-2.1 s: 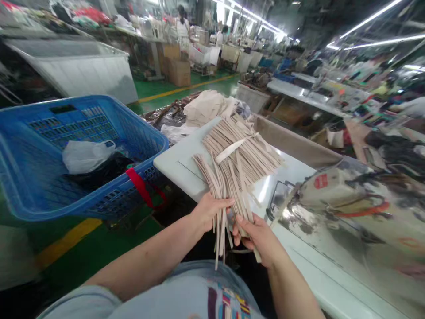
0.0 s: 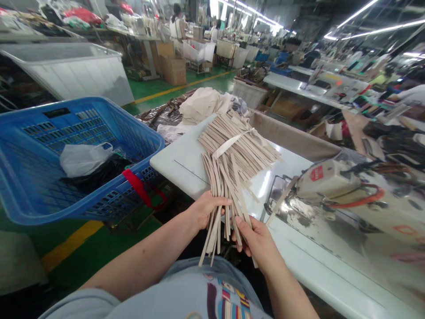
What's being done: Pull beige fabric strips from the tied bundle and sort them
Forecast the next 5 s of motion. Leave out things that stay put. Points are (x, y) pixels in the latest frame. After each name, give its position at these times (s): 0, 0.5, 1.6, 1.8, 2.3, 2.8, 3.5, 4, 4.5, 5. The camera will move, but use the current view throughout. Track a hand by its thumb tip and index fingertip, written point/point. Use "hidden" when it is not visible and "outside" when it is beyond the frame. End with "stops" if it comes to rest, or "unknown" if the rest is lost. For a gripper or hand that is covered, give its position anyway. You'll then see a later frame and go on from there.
thick bunch of beige fabric strips: (218, 202) (220, 202) (204, 211) (204, 205) (201, 210) (184, 207) (209, 205) (216, 207) stops
left hand: (233, 203)/(229, 201) (235, 203)/(229, 201) (208, 210)/(213, 201) (207, 196)/(208, 198) (209, 198)/(208, 197) (192, 196)/(196, 184) (220, 196)/(219, 193) (225, 200)/(224, 197) (229, 201)/(226, 198) (230, 200)/(226, 198)
right hand: (235, 215)/(234, 226) (237, 215)/(238, 232) (251, 197)/(254, 200) (247, 201)/(246, 212) (218, 223)/(222, 235) (228, 187)/(231, 182) (234, 199)/(243, 206) (231, 212)/(232, 218) (233, 212)/(231, 215) (236, 214)/(232, 215)

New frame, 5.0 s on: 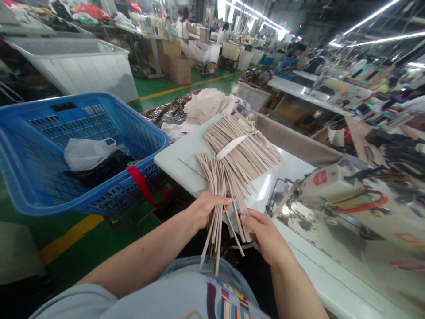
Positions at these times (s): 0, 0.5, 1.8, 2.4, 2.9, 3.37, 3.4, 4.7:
thick bunch of beige fabric strips: (218, 206) (222, 206) (216, 205) (205, 208) (214, 206) (208, 209) (207, 208) (205, 201)
left hand: (233, 200)/(229, 199) (238, 200)/(233, 197) (228, 197)/(226, 198) (212, 203)/(217, 192) (222, 199)/(226, 190) (215, 201)/(218, 192) (214, 201)/(217, 192) (211, 192)/(217, 190)
right hand: (239, 214)/(235, 215) (232, 215)/(230, 217) (243, 216)/(239, 202) (249, 197)/(250, 196) (240, 213)/(238, 215) (250, 196)/(258, 191) (249, 195)/(257, 190) (230, 198)/(232, 196)

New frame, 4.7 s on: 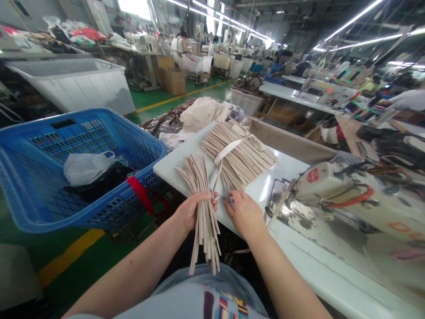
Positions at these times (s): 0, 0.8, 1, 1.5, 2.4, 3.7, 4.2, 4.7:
thick bunch of beige fabric strips: (205, 206) (208, 211) (204, 216) (202, 208) (195, 208) (212, 206) (209, 208) (209, 209)
left hand: (210, 197)/(216, 195) (215, 201)/(220, 198) (210, 208)/(216, 195) (208, 199)/(209, 193) (199, 201)/(203, 182) (218, 197)/(226, 187) (216, 201)/(223, 189) (214, 202)/(225, 194)
right hand: (229, 201)/(231, 200) (238, 210)/(238, 213) (236, 198)/(244, 189) (236, 195)/(235, 196) (238, 183)/(239, 181) (239, 204)/(238, 198) (245, 190)/(244, 187) (256, 181)/(252, 177)

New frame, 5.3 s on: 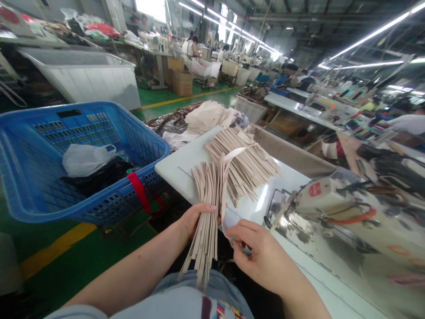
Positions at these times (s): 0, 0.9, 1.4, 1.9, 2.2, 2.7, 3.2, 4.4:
left hand: (215, 208)/(223, 203) (214, 204)/(217, 200) (216, 205)/(219, 200) (220, 202)/(225, 198) stops
right hand: (239, 240)/(227, 240) (243, 185)/(242, 185) (238, 190)/(239, 189) (241, 193)/(237, 200) (239, 216)/(233, 209) (238, 222)/(227, 214) (250, 209)/(251, 205) (244, 232)/(241, 231)

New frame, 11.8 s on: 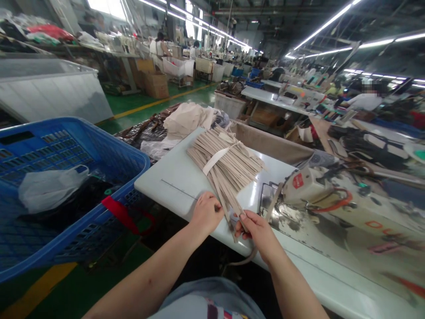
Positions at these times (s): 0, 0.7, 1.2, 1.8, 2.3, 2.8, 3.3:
thin bunch of beige fabric strips: (225, 208) (214, 205) (212, 202) (196, 207) (195, 209) (201, 214) (209, 211)
left hand: (221, 207)/(220, 210) (222, 203)/(223, 202) (217, 200)/(221, 200) (204, 197)/(208, 205) (203, 198)/(204, 203) (213, 199)/(215, 198) (228, 205)/(221, 206)
right hand: (239, 213)/(237, 219) (231, 220)/(231, 226) (232, 221)/(230, 229) (219, 196)/(225, 184) (223, 191)/(224, 186) (236, 194)/(239, 199) (230, 223)/(230, 221)

